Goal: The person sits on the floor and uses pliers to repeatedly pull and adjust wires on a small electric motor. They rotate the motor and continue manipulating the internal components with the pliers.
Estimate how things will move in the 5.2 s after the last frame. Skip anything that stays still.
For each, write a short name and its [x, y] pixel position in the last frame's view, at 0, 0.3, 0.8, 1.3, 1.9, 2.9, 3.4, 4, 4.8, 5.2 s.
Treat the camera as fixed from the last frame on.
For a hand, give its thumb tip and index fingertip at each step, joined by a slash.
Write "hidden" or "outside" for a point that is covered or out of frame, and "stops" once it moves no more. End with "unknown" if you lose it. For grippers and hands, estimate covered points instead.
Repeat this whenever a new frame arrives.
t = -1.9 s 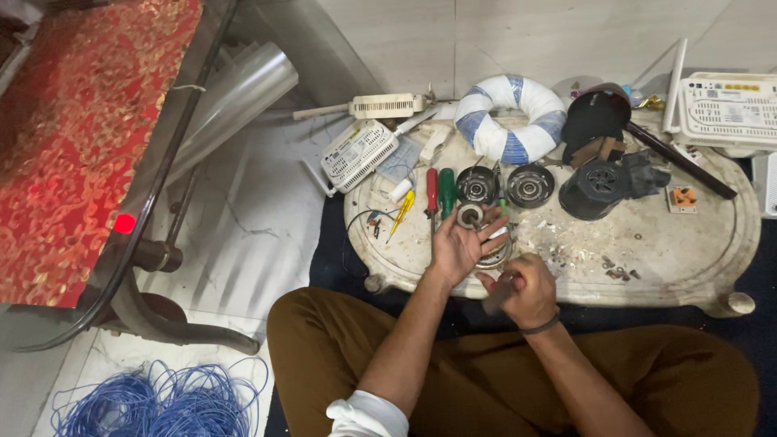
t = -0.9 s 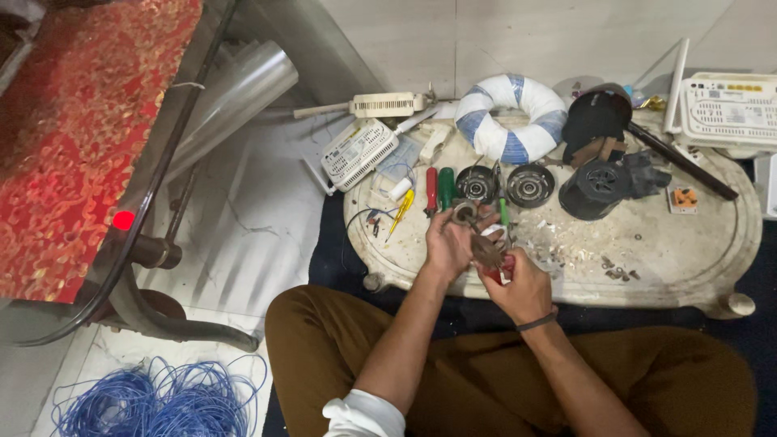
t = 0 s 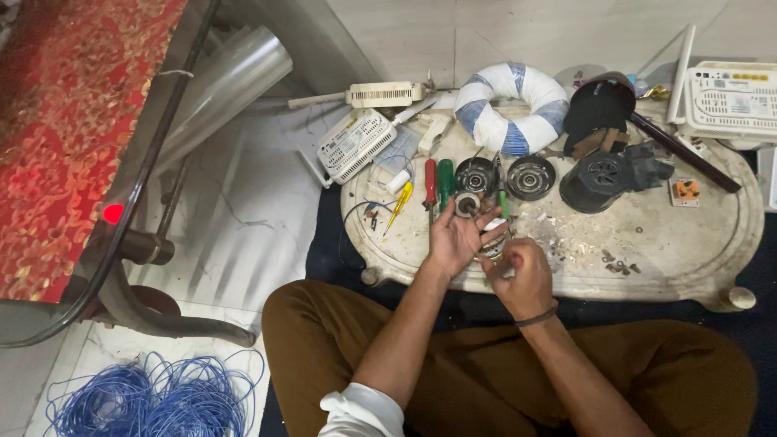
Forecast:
red-handled pliers: [506, 266] [507, 258] [504, 261] [526, 249] [541, 247] [534, 241] [524, 237] stops
metal motor rotor with shaft: [467, 205] [462, 204] [464, 202] [488, 212] [489, 213] [444, 221] [461, 215] [499, 237] [501, 235] [506, 236]
left hand: [448, 196]/[482, 196] [444, 195]/[475, 194] [446, 193]/[478, 192] [473, 203]/[493, 196] [482, 215]/[496, 195] [438, 190]/[451, 202] [461, 197]/[471, 193] [495, 215]/[517, 218] [511, 247]/[512, 236] [504, 233]/[509, 244]
right hand: [481, 259]/[509, 251] [485, 255]/[512, 249] [482, 257]/[508, 252] [502, 243]/[517, 236] [513, 239]/[518, 240] [518, 247]/[531, 235] [513, 247]/[520, 235] [524, 226]/[516, 217] [523, 229]/[522, 226] [524, 227]/[520, 224]

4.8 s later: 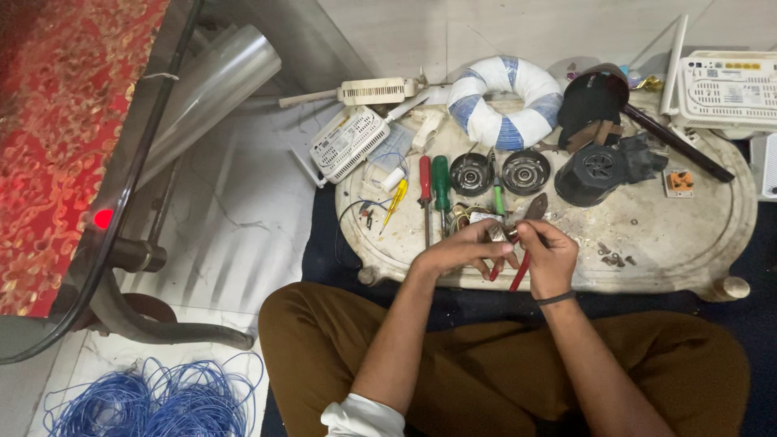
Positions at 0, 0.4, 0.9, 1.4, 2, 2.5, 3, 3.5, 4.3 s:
metal motor rotor with shaft: [499, 234] [504, 235] [479, 224] [481, 230] [472, 197] [497, 216] [515, 228] [522, 239] [514, 231]
left hand: [509, 247]/[509, 235] [502, 232]/[507, 243] [467, 200]/[499, 218] [460, 228]/[506, 217] [452, 192]/[495, 194] [478, 203]/[518, 210] [493, 217]/[515, 232] [510, 240]/[521, 229] [499, 228]/[514, 220]
right hand: [521, 229]/[520, 225] [522, 226]/[518, 223] [518, 229]/[540, 212] [494, 250]/[549, 220] [505, 240]/[507, 223] [497, 248]/[501, 239] [533, 232]/[540, 223] [548, 227]/[553, 222] [542, 226]/[533, 212]

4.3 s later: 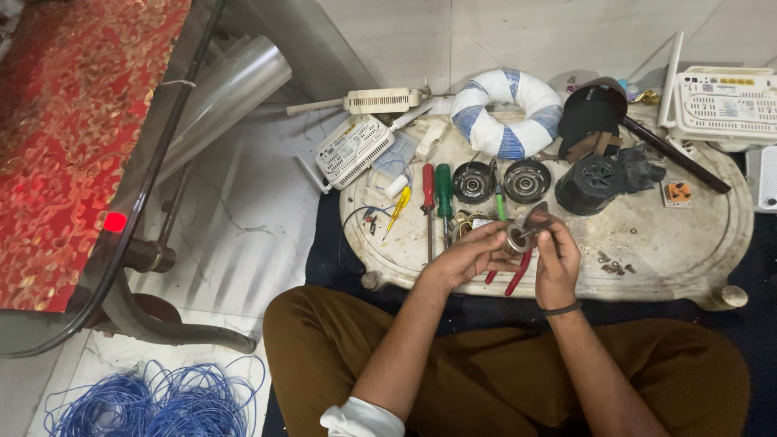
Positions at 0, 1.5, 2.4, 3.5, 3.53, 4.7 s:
red-handled pliers: [523, 243] [524, 238] [552, 210] [543, 204] [541, 204] [544, 195]
metal motor rotor with shaft: [517, 237] [498, 227] [470, 203] [490, 213] [488, 214] [498, 223]
left hand: [503, 233]/[517, 226] [481, 216]/[505, 198] [497, 213]/[483, 191] [500, 228]/[498, 197] [500, 227]/[498, 196] [506, 239]/[494, 208]
right hand: [545, 232]/[536, 218] [518, 265]/[528, 241] [549, 230]/[543, 209] [537, 227]/[535, 205] [535, 228]/[535, 205] [527, 239]/[550, 194]

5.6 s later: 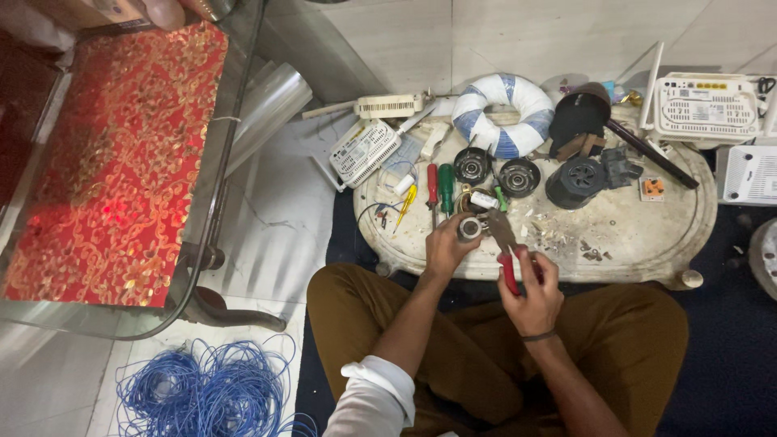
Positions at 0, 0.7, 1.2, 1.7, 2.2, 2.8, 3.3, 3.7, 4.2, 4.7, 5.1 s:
red-handled pliers: [510, 249] [494, 261] [495, 259] [482, 262] [494, 253] [493, 262] [486, 259] [506, 289] [514, 292] [515, 257] [508, 258]
metal motor rotor with shaft: [470, 228] [473, 233] [471, 232] [470, 232] [470, 230] [466, 231] [465, 230] [470, 231] [471, 231] [451, 223] [447, 232]
left hand: [480, 238]/[469, 215] [484, 246]/[480, 218] [483, 245]/[473, 216] [481, 241]/[475, 219] [483, 242]/[472, 215] [475, 242]/[469, 217] [474, 244]/[468, 214] [479, 241]/[469, 218] [479, 241]/[470, 216] [462, 220]/[461, 216] [447, 213]/[459, 217]
right hand: [504, 272]/[522, 248] [495, 294]/[499, 262] [496, 296]/[504, 261] [490, 298]/[496, 264] [493, 289]/[511, 255] [491, 290]/[511, 254] [488, 295]/[504, 256] [488, 277]/[529, 269] [490, 277]/[513, 278] [494, 280]/[532, 250] [487, 284]/[525, 250]

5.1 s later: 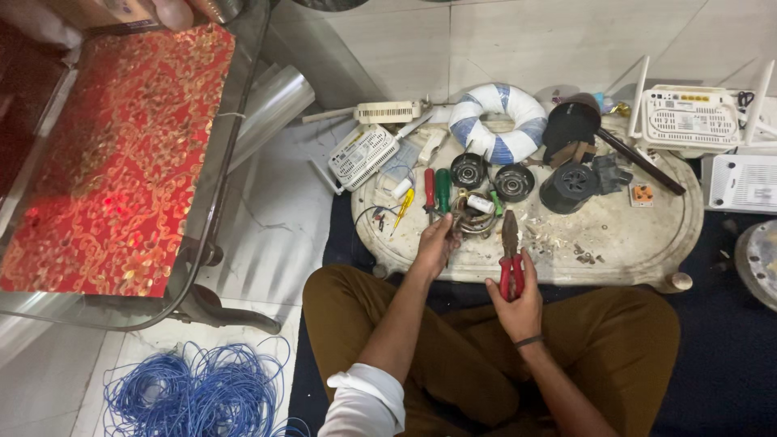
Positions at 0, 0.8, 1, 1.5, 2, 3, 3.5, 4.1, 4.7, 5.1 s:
red-handled pliers: [510, 256] [508, 238] [511, 235] [525, 232] [524, 235] [522, 228] stops
metal motor rotor with shaft: [449, 233] [474, 240] [482, 242] [487, 243] [490, 249] [477, 232] [481, 234] [483, 236] [475, 242] [478, 246]
left hand: [450, 214]/[461, 219] [473, 241]/[489, 221] [484, 249]/[494, 227] [496, 256]/[500, 232] [499, 267]/[501, 239] [488, 243]/[480, 216] [491, 248]/[484, 216] [490, 250]/[490, 224] [494, 262]/[485, 219] [498, 257]/[485, 220]
right hand: [488, 282]/[525, 250] [490, 263]/[503, 240] [493, 259]/[504, 237] [500, 256]/[517, 232] [506, 255]/[514, 234] [501, 251]/[536, 230] [490, 251]/[491, 243] [490, 253]/[491, 245] [488, 260]/[490, 251] [492, 259]/[493, 244]

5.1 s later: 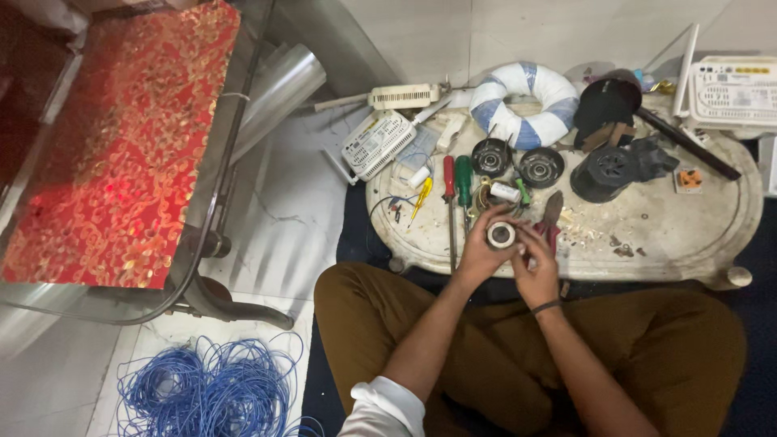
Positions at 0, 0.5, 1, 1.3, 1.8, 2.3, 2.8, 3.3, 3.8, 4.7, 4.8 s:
metal motor rotor with shaft: [500, 234] [507, 243] [510, 251] [513, 253] [522, 241] [513, 222] [508, 218] [516, 215] [510, 216] [484, 205] [483, 203]
left hand: [524, 248]/[509, 205] [525, 256]/[515, 210] [522, 252]/[517, 243] [526, 268]/[518, 256] [519, 258]/[524, 231] [495, 222]/[500, 219] [493, 222]/[497, 222] [512, 236]/[508, 206] [509, 236]/[506, 202] [471, 205]/[487, 189] [471, 205]/[489, 190]
right hand: [516, 250]/[519, 233] [517, 236]/[511, 226] [552, 221]/[536, 241] [564, 218]/[545, 239] [596, 216]/[577, 228] [517, 219]/[543, 192] [505, 226]/[558, 188] [533, 211]/[536, 191] [528, 213]/[520, 196] [493, 233]/[494, 220] [494, 236]/[496, 216]

